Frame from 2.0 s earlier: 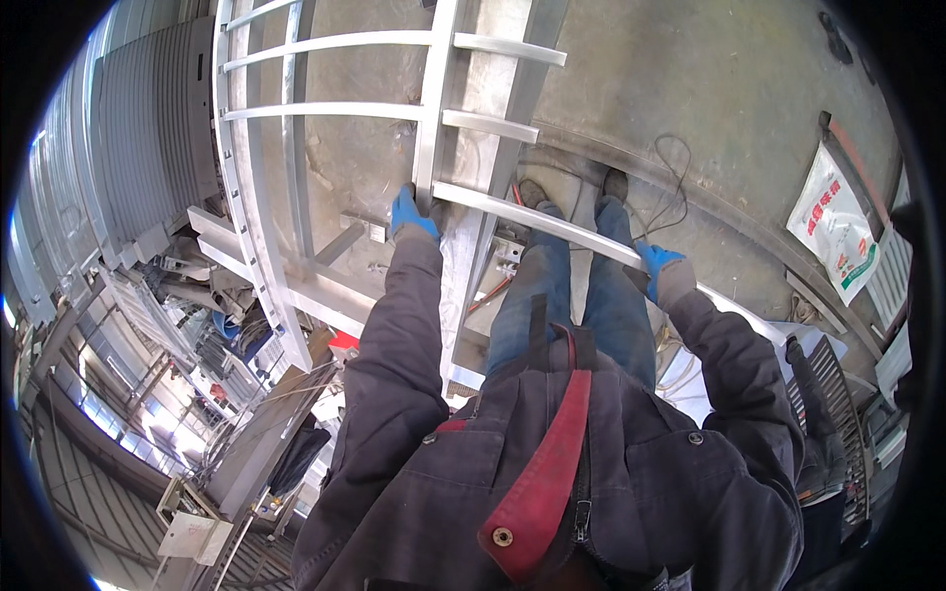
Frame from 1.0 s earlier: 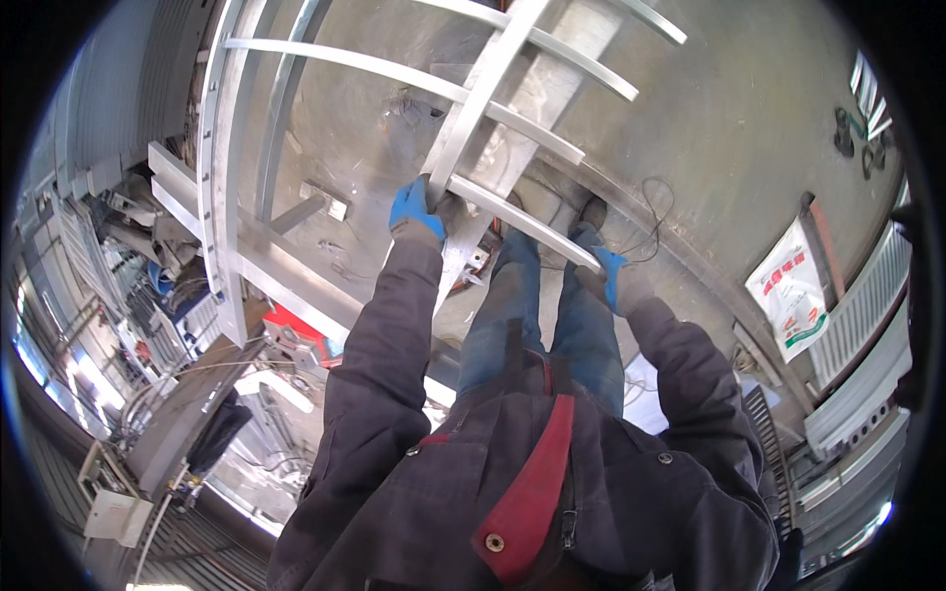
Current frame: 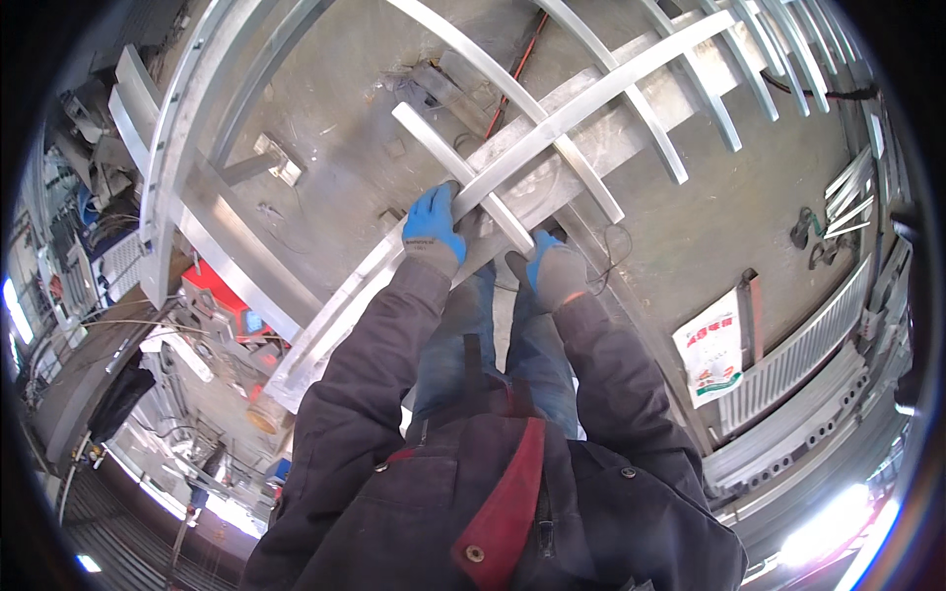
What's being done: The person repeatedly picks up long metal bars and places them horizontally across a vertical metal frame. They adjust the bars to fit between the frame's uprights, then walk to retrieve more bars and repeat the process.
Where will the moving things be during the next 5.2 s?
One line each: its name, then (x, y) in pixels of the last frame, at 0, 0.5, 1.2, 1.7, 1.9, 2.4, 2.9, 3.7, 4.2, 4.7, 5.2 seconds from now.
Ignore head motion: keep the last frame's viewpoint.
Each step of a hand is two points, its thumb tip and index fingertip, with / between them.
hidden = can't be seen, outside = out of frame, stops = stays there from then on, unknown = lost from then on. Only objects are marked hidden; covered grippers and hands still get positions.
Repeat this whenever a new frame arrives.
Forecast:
long silver metal bar: (500, 213) (495, 212) (434, 147) (412, 127) (400, 110) (378, 108) (396, 110) stops
long silver metal bar: hidden hidden hidden hidden hidden hidden hidden (793, 8) (902, 236) (537, 399) (524, 381)
left hand: (472, 215)/(450, 185) (458, 216)/(455, 171) (410, 109)/(411, 111) (376, 82)/(387, 85) (354, 73)/(364, 72) (339, 97)/(352, 92) (362, 270)/(354, 255) (399, 261)/(375, 240) (392, 275)/(376, 245) (391, 274)/(367, 242) (405, 236)/(388, 199)
right hand: (514, 257)/(535, 246) (609, 371)/(617, 361) (568, 313)/(584, 287) (557, 300)/(561, 273) (546, 282)/(549, 252) (585, 271)/(592, 244) (785, 54)/(798, 54) (714, 235)/(718, 221) (642, 301)/(646, 270) (581, 434)/(593, 404) (556, 417)/(569, 387)

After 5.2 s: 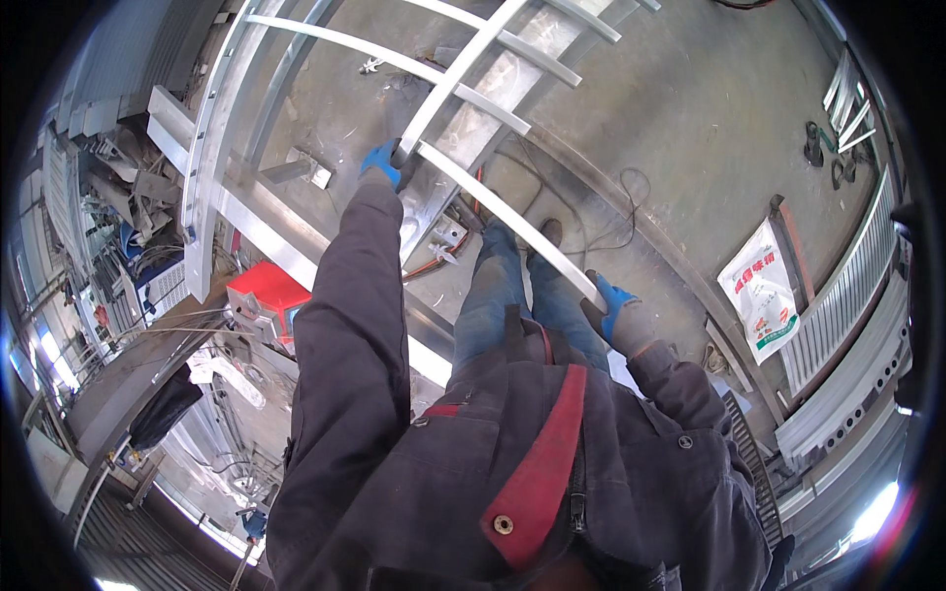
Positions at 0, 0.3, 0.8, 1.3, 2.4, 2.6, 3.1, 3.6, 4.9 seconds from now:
long silver metal bar: (529, 233) (528, 228) (531, 215) (531, 226) (532, 225) (527, 223) (515, 230) (513, 229) (504, 205)
right hand: (586, 305)/(593, 271) (590, 301)/(596, 267) (585, 275)/(588, 245) (575, 276)/(579, 259) (564, 271)/(573, 259) (565, 269)/(576, 261) (553, 284)/(562, 278) (554, 289)/(563, 278) (551, 258)/(560, 236)

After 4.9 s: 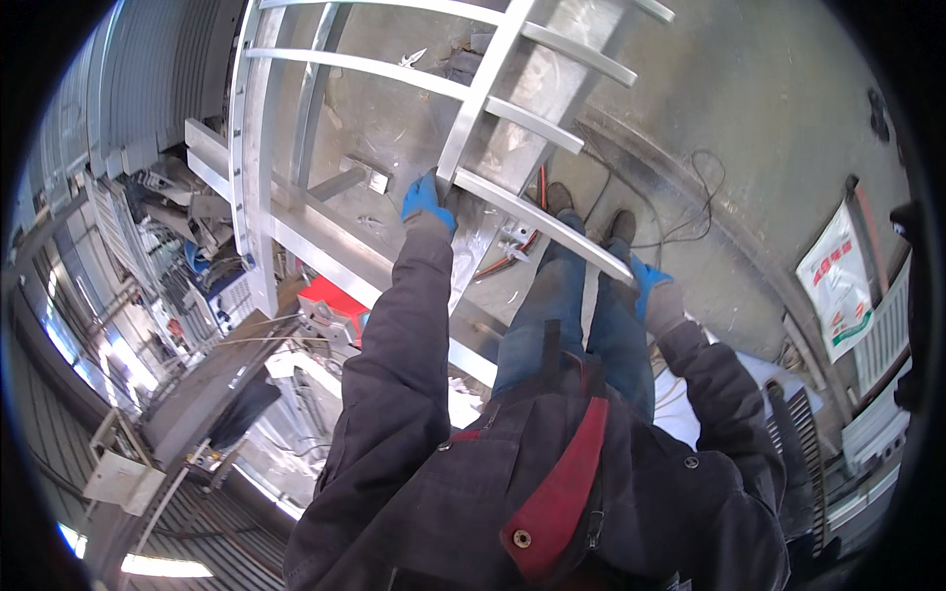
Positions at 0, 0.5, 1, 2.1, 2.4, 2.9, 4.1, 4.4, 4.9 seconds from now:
long silver metal bar: (562, 233) (521, 211) (436, 167) (410, 160) (408, 154) (390, 148) (362, 132) stops
left hand: (452, 194)/(435, 168) (465, 193)/(439, 174) (428, 148)/(436, 153) (411, 145)/(421, 141) (390, 135)/(392, 128) (370, 128)/(379, 123) (472, 239)/(480, 224) (513, 228)/(509, 202) (508, 195)/(500, 178)
right hand: (618, 285)/(628, 257) (602, 276)/(609, 248) (519, 232)/(536, 195) (561, 252)/(573, 229) (588, 271)/(599, 249) (577, 254)/(572, 238) (715, 181)/(719, 184) (713, 161)/(714, 162) unknown

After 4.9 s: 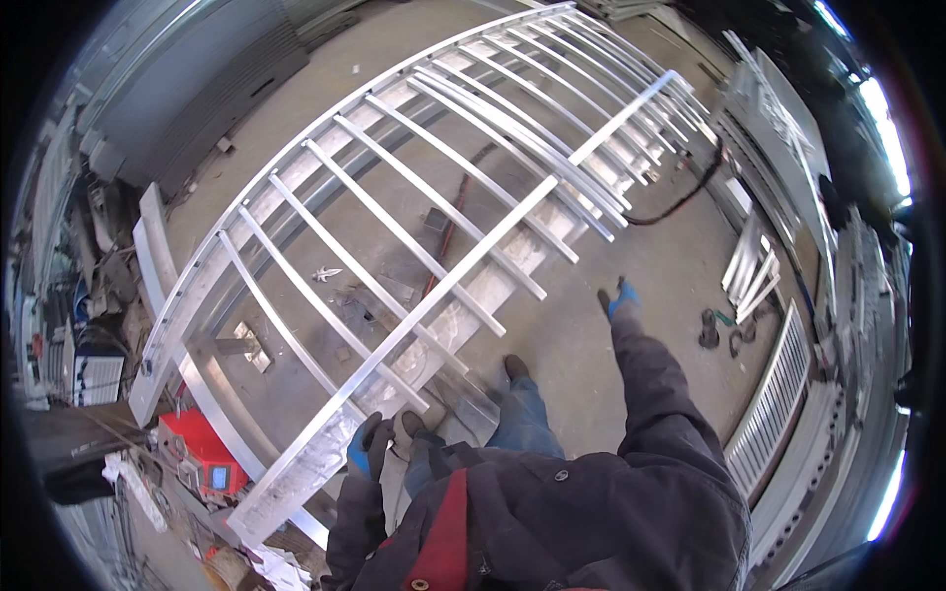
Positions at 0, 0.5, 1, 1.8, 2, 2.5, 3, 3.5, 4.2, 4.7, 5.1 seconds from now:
long silver metal bar: (520, 136) (521, 132) (411, 249) (290, 508) (294, 411) (346, 330) (401, 323) (396, 321) (372, 487) (386, 503) (387, 510)
long silver metal bar: (529, 129) (526, 127) (420, 239) (288, 501) (294, 404) (350, 321) (411, 315) (411, 312) (445, 407) stops
left hand: (383, 429)/(378, 417) (475, 448)/(463, 437) (476, 450)/(462, 436) (347, 517)/(344, 491) (392, 517)/(382, 497) (384, 542)/(378, 526) (375, 523)/(374, 509) (340, 512)/(339, 499) (340, 453)/(352, 444) (372, 468)/(381, 474) (367, 472)/(380, 477)
right hand: (599, 293)/(624, 276) (589, 210)/(601, 196) (542, 358)/(544, 341) (463, 502)/(452, 470) (440, 478)/(447, 447) (455, 424)/(470, 405) (484, 427)/(503, 406) (467, 432)/(490, 419) (529, 544)/(535, 532) (462, 561)/(465, 545) (462, 558)/(464, 549)

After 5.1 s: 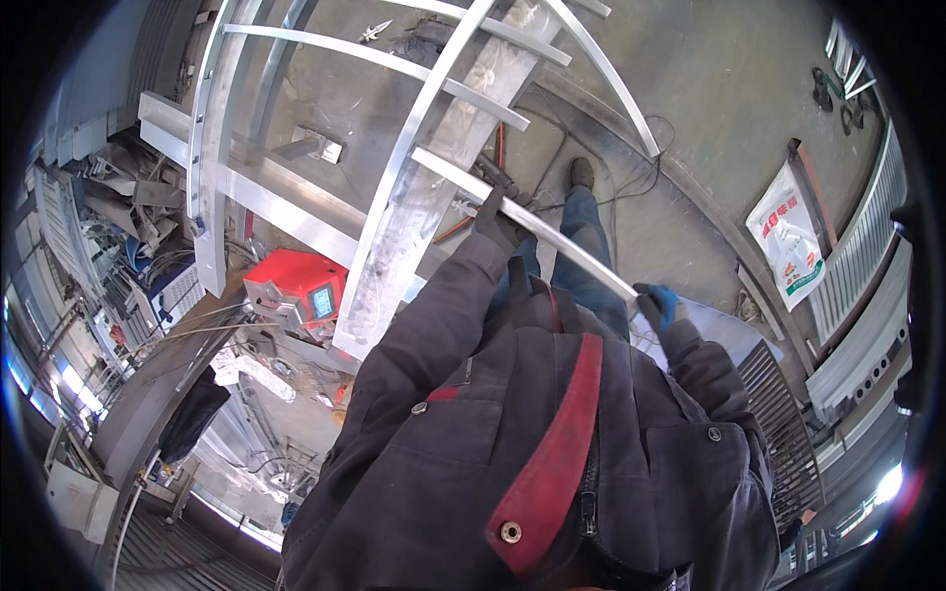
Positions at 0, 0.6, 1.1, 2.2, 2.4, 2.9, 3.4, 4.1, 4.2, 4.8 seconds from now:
long silver metal bar: (540, 229) (556, 210) (537, 227) (525, 222) (501, 205) (476, 184) (443, 165) (453, 173) (450, 175) (425, 160)
left hand: (497, 187)/(516, 193) (498, 168)/(515, 168) (398, 154)/(385, 144) (391, 168)/(381, 139) (394, 164)/(379, 145) (405, 179)/(387, 131) (401, 176)/(390, 130) (375, 145)/(380, 143) stops
right hand: (641, 298)/(639, 285) (654, 268)/(657, 245) (604, 279)/(612, 265) (600, 280)/(600, 267) (578, 261)/(579, 250) (601, 277)/(606, 249) (578, 253)/(579, 247) (603, 271)/(604, 261) (603, 269)/(603, 259) (564, 248)/(571, 240)

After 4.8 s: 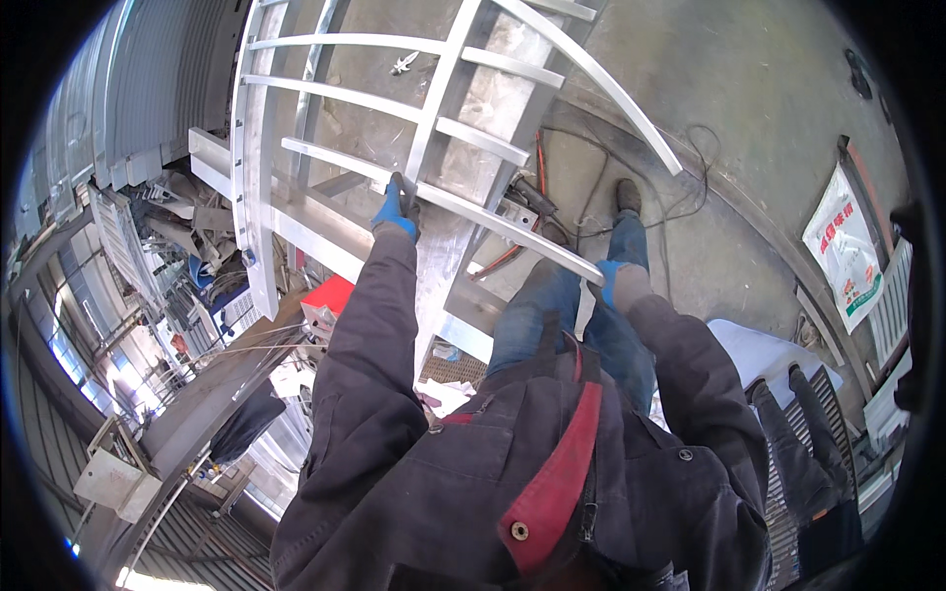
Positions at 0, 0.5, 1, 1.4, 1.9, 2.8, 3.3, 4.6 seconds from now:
long silver metal bar: (443, 199) (432, 195) (401, 181) (381, 171) (355, 164) hidden hidden (377, 328)
long silver metal bar: (588, 64) (588, 64) (588, 64) (588, 64) (588, 64) outside (484, 306) (568, 321)
left hand: (395, 179)/(403, 182) (408, 194)/(400, 184) (419, 193)/(406, 179) (424, 198)/(409, 181) (430, 216)/(403, 183) (563, 365)/(550, 353) (477, 361)/(470, 328) (514, 390)/(506, 374)
right hand: (590, 285)/(599, 276) (578, 271)/(583, 263) (536, 248)/(544, 240) (519, 245)/(534, 231) (474, 234)/(496, 217) (618, 106)/(625, 107) (738, 224)/(736, 211) (649, 382)/(658, 353)

